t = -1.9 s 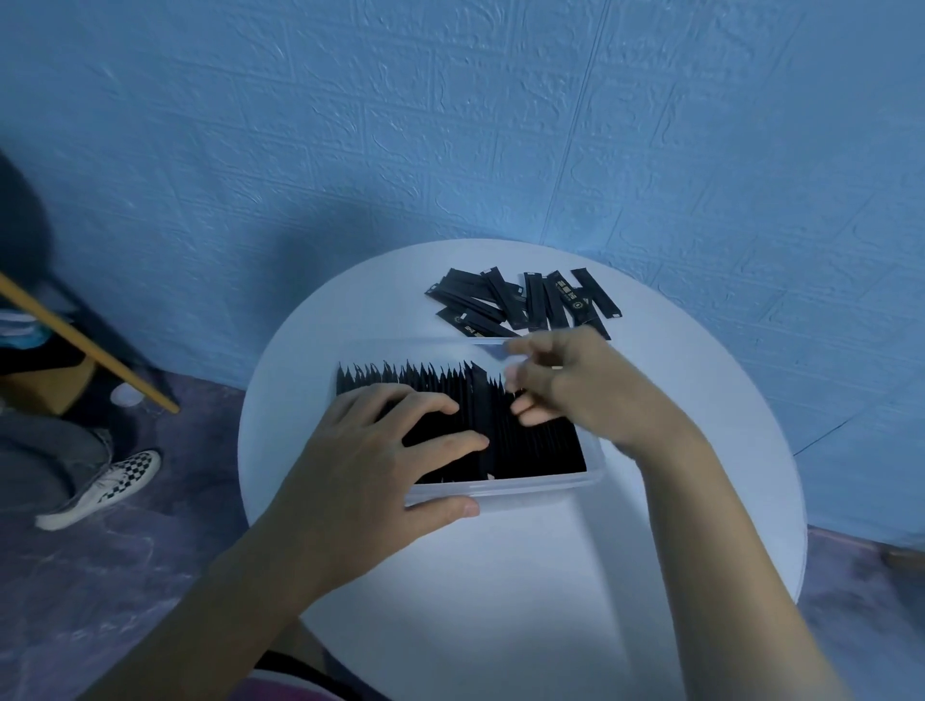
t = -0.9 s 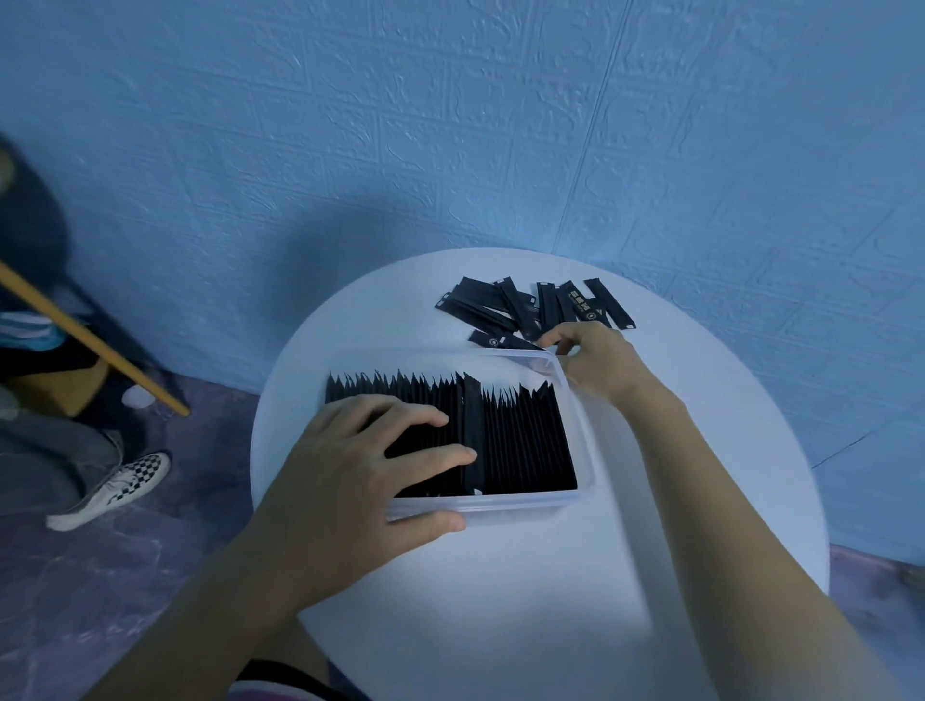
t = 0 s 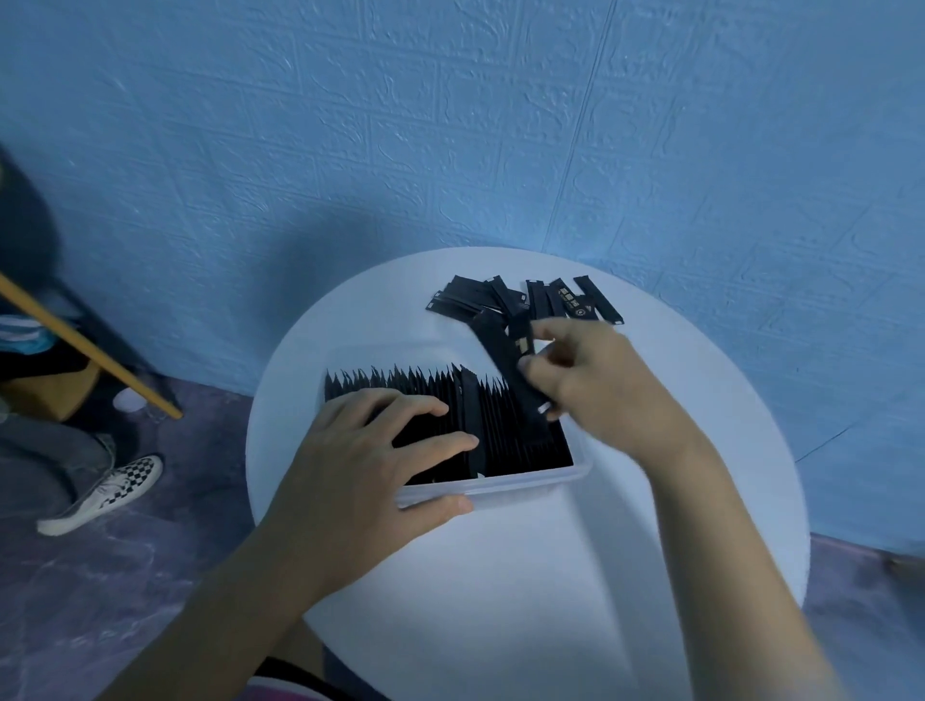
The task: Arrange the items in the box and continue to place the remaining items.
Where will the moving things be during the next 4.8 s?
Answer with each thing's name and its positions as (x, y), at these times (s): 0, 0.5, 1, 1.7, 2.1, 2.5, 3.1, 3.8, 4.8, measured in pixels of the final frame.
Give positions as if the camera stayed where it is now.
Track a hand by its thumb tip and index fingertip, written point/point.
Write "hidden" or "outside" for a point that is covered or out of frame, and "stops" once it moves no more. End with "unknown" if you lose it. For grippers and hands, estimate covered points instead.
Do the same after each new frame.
first bunch of black sachets: (513, 364) (489, 403) (479, 405) (484, 411) (485, 410) hidden hidden hidden hidden
left hand: (460, 492)/(462, 438) (466, 490)/(467, 430) (470, 480)/(471, 427) (478, 488)/(477, 421) (481, 483)/(491, 425) (482, 484)/(481, 439) (480, 490)/(480, 442) (471, 498)/(471, 447) (487, 516)/(487, 465)
right hand: (526, 360)/(515, 357) (481, 411)/(477, 395) (477, 399)/(470, 348) (488, 405)/(475, 359) (499, 410)/(477, 369) (523, 366)/(504, 346) (541, 301)/(569, 283) (498, 308)/(505, 281) (635, 428)/(655, 410)

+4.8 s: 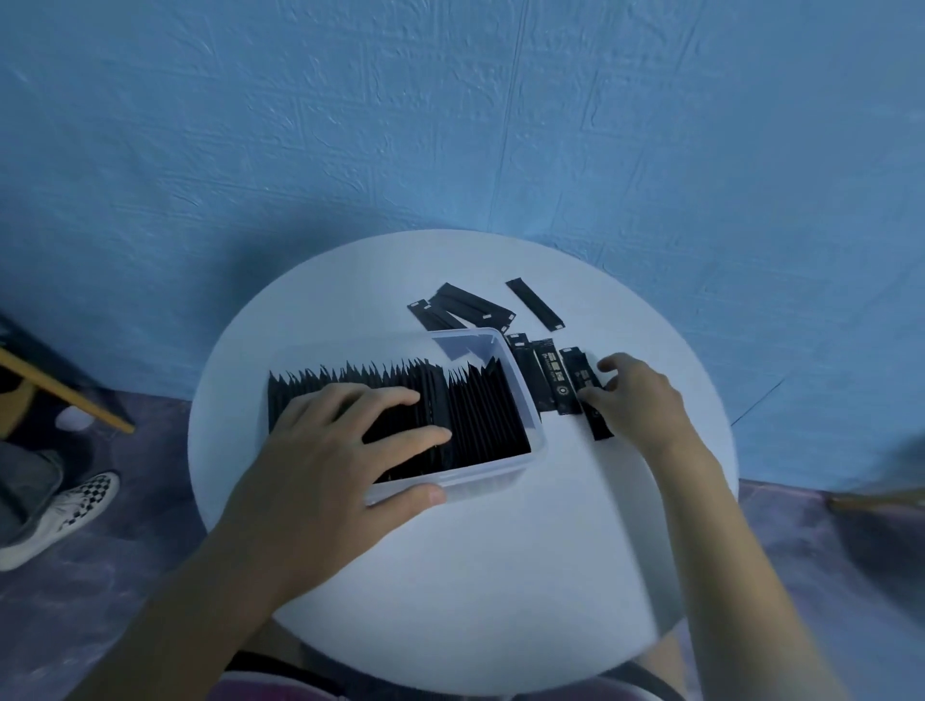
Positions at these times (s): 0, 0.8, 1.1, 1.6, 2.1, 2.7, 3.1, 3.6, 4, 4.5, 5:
second bunch of black sachets: (585, 390) (452, 386) (451, 394) (450, 403) (449, 404) (449, 402) (452, 412) (452, 412) (452, 412) hidden hidden
third bunch of black sachets: (546, 374) (546, 374) (546, 374) (546, 374) (546, 374) (546, 374) (526, 366) (534, 385) (549, 359) (441, 400) (441, 406)
left hand: (430, 480)/(431, 434) (430, 480)/(434, 426) (434, 478)/(435, 409) (433, 479)/(431, 412) (436, 480)/(433, 417) (443, 483)/(442, 426) (441, 484)/(443, 428) (441, 484)/(441, 428) (441, 482)/(443, 427) (441, 481)/(443, 419) (442, 482)/(444, 414)
right hand: (579, 390)/(599, 372) (439, 394)/(471, 394) (455, 395)/(458, 401) (453, 410)/(450, 396) (453, 424)/(448, 386) (492, 401)/(458, 400) (523, 376)/(541, 370) (535, 375)/(541, 378) (554, 349)/(555, 354) (455, 391)/(484, 404) (471, 395)/(471, 411)

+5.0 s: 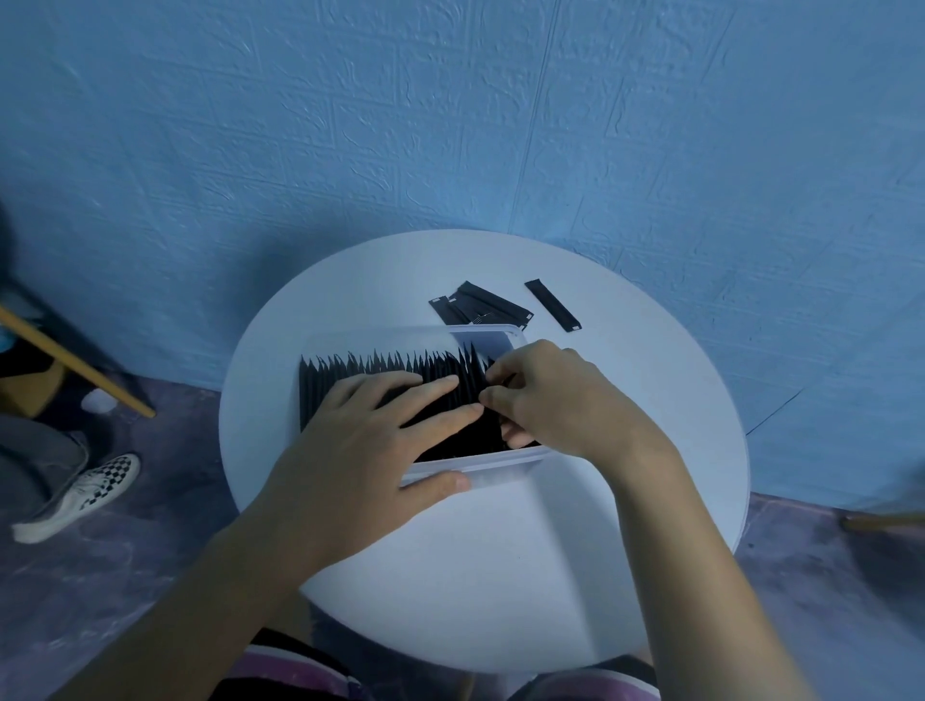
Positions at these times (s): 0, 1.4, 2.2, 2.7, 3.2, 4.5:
fourth bunch of black sachets: hidden hidden (532, 371) (541, 387) (536, 345) (474, 389)
left hand: (462, 467)/(464, 404) (479, 469)/(477, 428) (461, 466)/(463, 425) (463, 466)/(464, 427) (465, 465)/(465, 426) (460, 465)/(469, 417)
right hand: (492, 387)/(491, 402) (545, 353)/(521, 358) (516, 345)/(519, 355) (519, 365)/(526, 376) (533, 335)/(541, 346) (493, 393)/(484, 396)

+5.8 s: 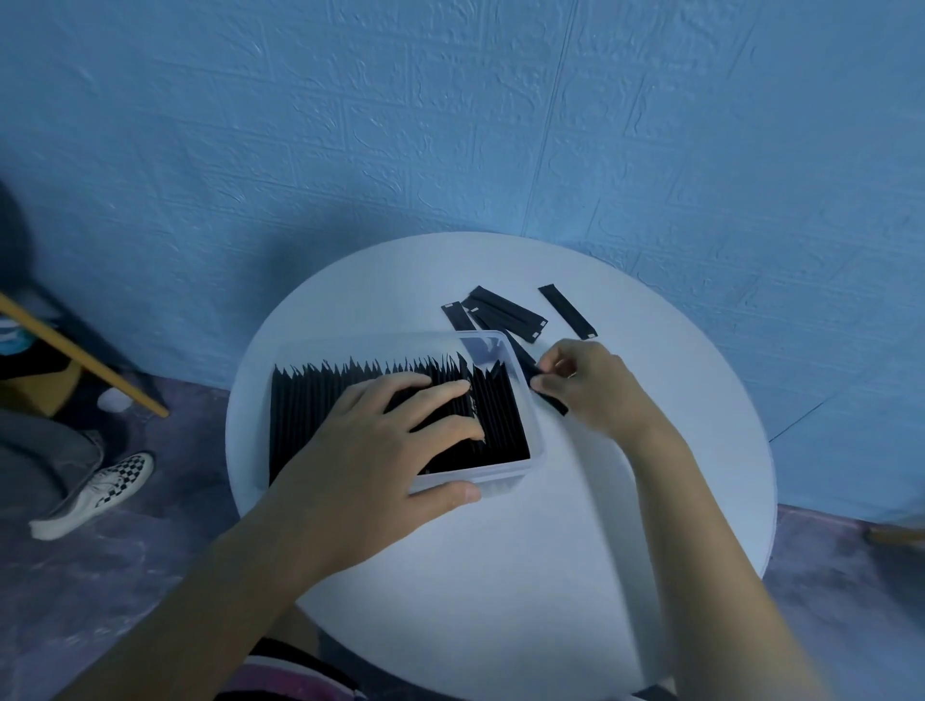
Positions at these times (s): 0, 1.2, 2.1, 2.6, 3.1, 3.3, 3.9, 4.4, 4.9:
fifth bunch of black sachets: (532, 370) (482, 386) (485, 404) (479, 404) (479, 404) (479, 404) (479, 404) (479, 404) hidden
sixth bunch of black sachets: (506, 314) (506, 314) (506, 314) (506, 314) (490, 296) (491, 298) (510, 307) (525, 354) (560, 399)
left hand: (471, 483)/(473, 439) (472, 482)/(479, 432) (473, 481)/(483, 422) (465, 480)/(472, 430) stops
right hand: (534, 378)/(543, 379) (487, 394)/(498, 412) (510, 377)/(481, 386) (472, 344)/(490, 345) (508, 354)/(506, 345) (514, 320)/(517, 327) (526, 343)/(530, 341) (526, 375)/(523, 374) (533, 401)/(513, 390)

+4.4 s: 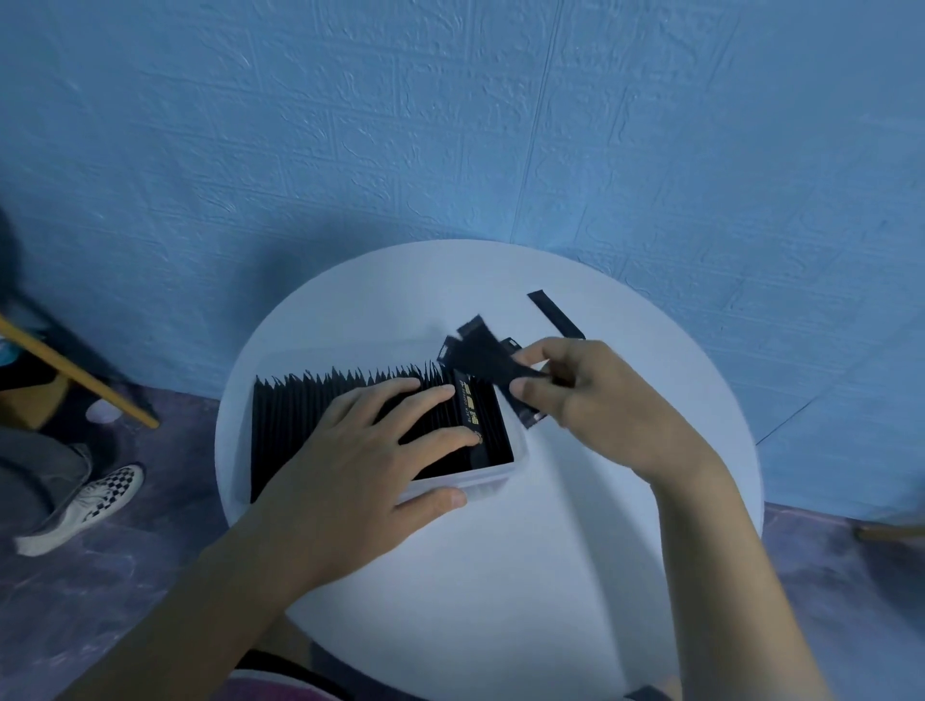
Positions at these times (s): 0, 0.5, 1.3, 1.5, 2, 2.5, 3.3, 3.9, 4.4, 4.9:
sixth bunch of black sachets: (491, 363) (520, 406) (467, 406) (482, 419) (461, 402) (448, 393) (442, 403) (435, 417) (459, 408) (478, 400)
left hand: (456, 486)/(465, 438) (454, 487)/(464, 441) (454, 480)/(464, 433) (454, 479)/(463, 432) (456, 481)/(464, 435) (456, 479)/(462, 434) (460, 480)/(462, 404) (461, 485)/(466, 401) (471, 480)/(467, 398) (472, 475)/(469, 402)
right hand: (513, 380)/(510, 379) (520, 407)/(500, 395) (489, 406)/(472, 388) (482, 408)/(468, 359) (499, 399)/(488, 382) (495, 394)/(490, 386) (484, 390)/(471, 379) (494, 397)/(489, 412) (480, 407)/(476, 401) (501, 405)/(487, 402)

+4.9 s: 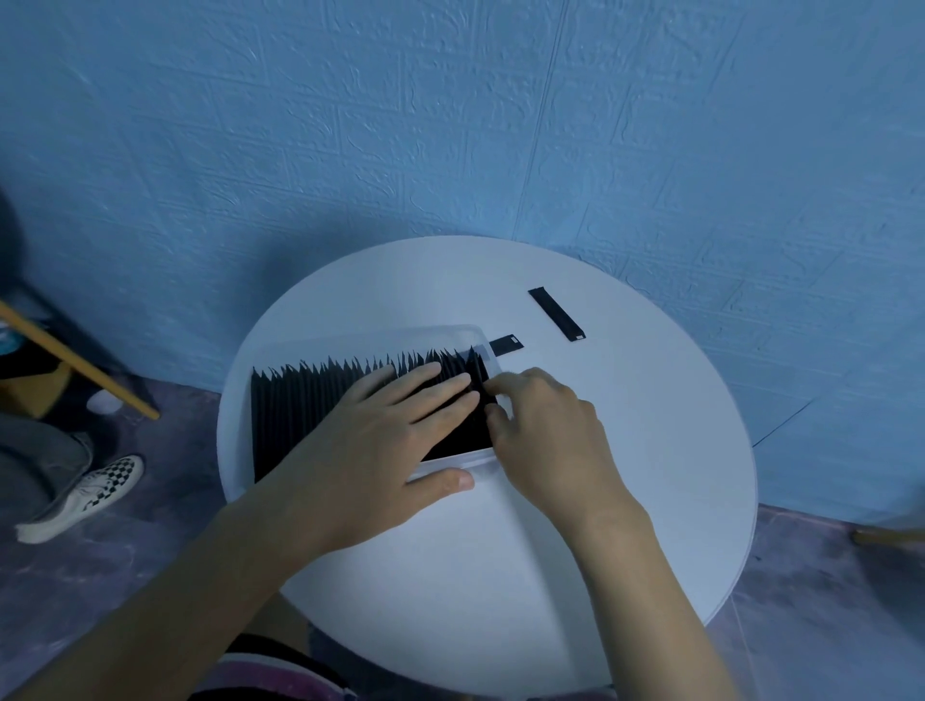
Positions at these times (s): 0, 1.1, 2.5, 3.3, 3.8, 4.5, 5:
black sachet with gold print: (504, 345) (504, 345) (526, 330) (537, 342) (535, 334) (486, 363) (487, 366)
black stick sachet: (556, 314) (556, 314) (556, 314) (558, 324) (518, 325) (484, 365) (484, 370)
right hand: (501, 397)/(486, 395) (513, 421)/(488, 418) (534, 347)/(537, 345) (546, 342)/(542, 340) (530, 335)/(532, 343) (499, 376)/(508, 385) (494, 367)/(497, 372)

